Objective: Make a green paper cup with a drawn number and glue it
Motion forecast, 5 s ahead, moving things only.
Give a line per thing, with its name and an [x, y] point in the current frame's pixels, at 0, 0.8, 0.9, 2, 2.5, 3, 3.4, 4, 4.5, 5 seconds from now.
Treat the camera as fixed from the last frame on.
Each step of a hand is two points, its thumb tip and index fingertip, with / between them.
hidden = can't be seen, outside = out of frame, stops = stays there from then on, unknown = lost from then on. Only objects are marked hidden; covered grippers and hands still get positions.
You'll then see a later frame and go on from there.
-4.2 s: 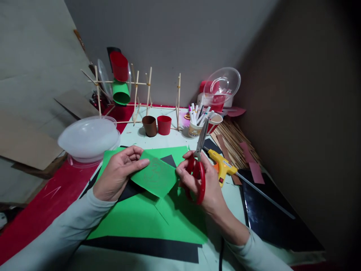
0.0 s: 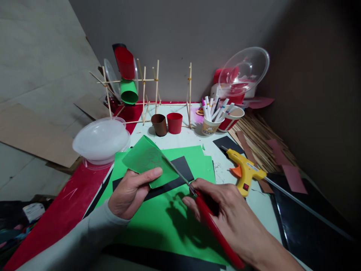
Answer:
small green paper strip with drawn markings: [148, 160] [157, 168] [157, 168] [162, 174] [163, 176] [164, 177] [169, 184] [172, 190] [170, 196] [164, 192]
red-handled scissors: [197, 197] [196, 197] [197, 198] [194, 196] [195, 197] [209, 176] [199, 181] [199, 186] [198, 187] [206, 185]
left hand: [167, 166]/[157, 173] [173, 176]/[170, 187] [174, 176]/[168, 186] [178, 183]/[177, 189] [180, 186]/[173, 197] [180, 187]/[176, 196] [182, 183]/[181, 178] [170, 171]/[163, 165] [171, 172]/[171, 166] [165, 175]/[159, 169]
right hand: [183, 199]/[198, 210] [180, 200]/[195, 207] [181, 199]/[197, 209] [180, 205]/[191, 201] [190, 199]/[194, 204] [187, 184]/[194, 182] [185, 198]/[190, 188] [187, 207]/[196, 196] [187, 209]/[195, 197] [189, 195]/[190, 185]

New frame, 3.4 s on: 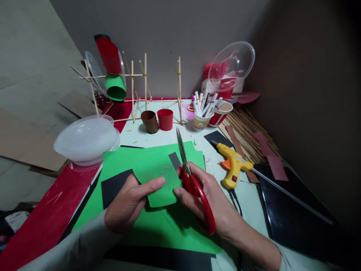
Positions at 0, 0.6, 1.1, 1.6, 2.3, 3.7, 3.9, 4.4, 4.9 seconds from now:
small green paper strip with drawn markings: [159, 181] [161, 187] [160, 192] [153, 190] [157, 187] [156, 191] stops
red-handled scissors: [189, 176] [189, 181] [187, 182] [195, 179] [179, 194] [181, 195] [182, 195] [179, 192] [179, 190]
left hand: [171, 179]/[171, 174] [159, 168]/[153, 162] [160, 169]/[161, 163] [154, 172]/[147, 167] [152, 171]/[148, 168] [156, 170]/[149, 165] [157, 171]/[152, 167] stops
right hand: [175, 193]/[180, 183] [177, 202]/[185, 190] [177, 204]/[185, 192] [178, 191]/[180, 180] [177, 217]/[175, 206] [181, 198]/[181, 207] [178, 204]/[182, 206] [181, 207]/[182, 206] [179, 197]/[183, 205]

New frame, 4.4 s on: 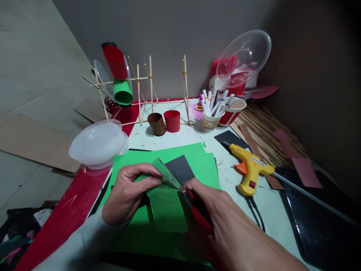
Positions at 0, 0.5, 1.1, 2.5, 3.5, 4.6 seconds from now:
small green paper strip with drawn markings: [166, 201] [167, 199] [168, 200] [174, 181] [178, 210] [177, 198]
red-handled scissors: [189, 199] [189, 197] [191, 202] [211, 169] [214, 184] [214, 176]
left hand: [164, 178]/[158, 174] [162, 177]/[158, 175] [166, 179]/[160, 175] [168, 173]/[163, 159] [173, 194]/[175, 188] [179, 193]/[181, 170]
right hand: [192, 216]/[193, 216] [189, 205]/[195, 215] [191, 210]/[195, 218] [187, 180]/[200, 167] [196, 192]/[196, 174] [188, 191]/[196, 169]

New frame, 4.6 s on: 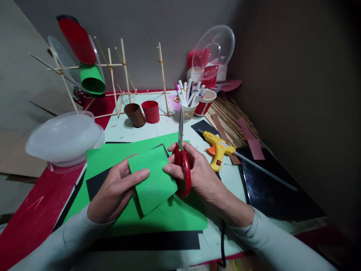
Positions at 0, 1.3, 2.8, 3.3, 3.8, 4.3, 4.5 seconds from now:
small green paper strip with drawn markings: [153, 179] [139, 166] [161, 184] [135, 174] [135, 151] [136, 158] [134, 156]
red-handled scissors: [180, 154] [189, 146] [192, 151] stops
left hand: [155, 175]/[157, 156] [147, 165]/[135, 168] [148, 167]/[150, 147] [138, 154]/[125, 170] [140, 158]/[136, 160] [141, 158]/[137, 155] [137, 153]/[130, 153]
right hand: [160, 170]/[171, 153] [186, 151]/[185, 145] [161, 154]/[164, 161] [164, 160]/[159, 155] [153, 173]/[149, 179] [156, 164]/[163, 178] [156, 167]/[161, 180]

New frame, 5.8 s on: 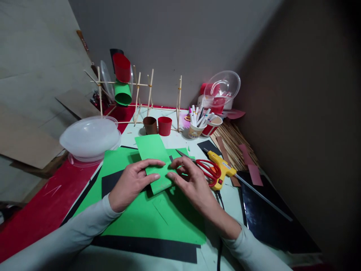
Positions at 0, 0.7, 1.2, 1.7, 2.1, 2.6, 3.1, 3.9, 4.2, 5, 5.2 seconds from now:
small green paper strip with drawn markings: [155, 163] [160, 165] [156, 167] [157, 165] [161, 166] [158, 168] [159, 176] [164, 169] [160, 172] [162, 174] [159, 178]
left hand: [164, 173]/[164, 165] [158, 164]/[166, 168] [159, 166]/[160, 166] [155, 163]/[160, 156] [160, 169]/[163, 151] [159, 165]/[154, 143] [163, 171]/[161, 160] [163, 171]/[160, 157] [164, 172]/[160, 164] [166, 177]/[162, 171] [165, 179]/[171, 166]
right hand: [168, 173]/[171, 170] [166, 173]/[168, 176] [166, 178]/[166, 168] [164, 181]/[163, 175] [163, 178]/[164, 180] [166, 176]/[174, 164] [164, 180]/[167, 166] [170, 176]/[165, 164] [168, 180]/[157, 167] [163, 182]/[159, 177] [160, 184]/[155, 181]

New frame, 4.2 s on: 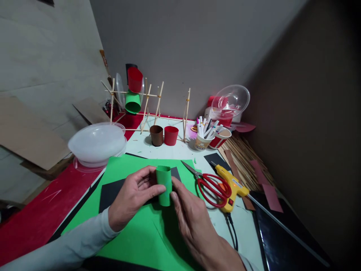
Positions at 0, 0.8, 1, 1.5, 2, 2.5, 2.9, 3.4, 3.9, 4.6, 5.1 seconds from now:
small green paper strip with drawn markings: [164, 185] [166, 187] [162, 192] [150, 181] [156, 204] [157, 209] [160, 206] [157, 201] [163, 191] [171, 179] [169, 181]
left hand: [169, 186]/[164, 176] [171, 192]/[166, 184] [170, 194]/[176, 179] [165, 184]/[162, 181] [165, 208]/[175, 204] [166, 217]/[175, 211] [166, 211]/[166, 214] [165, 196]/[162, 195] [160, 190]/[166, 172] [157, 173]/[149, 189] [157, 175]/[156, 182]
right hand: [172, 195]/[160, 179] [166, 196]/[162, 190] [163, 199]/[158, 195] [181, 193]/[176, 181] [151, 234]/[150, 186] [147, 236]/[152, 184] [151, 234]/[162, 174] [159, 210]/[166, 214] [173, 193]/[172, 204] [181, 182]/[185, 194] [184, 177]/[190, 199]

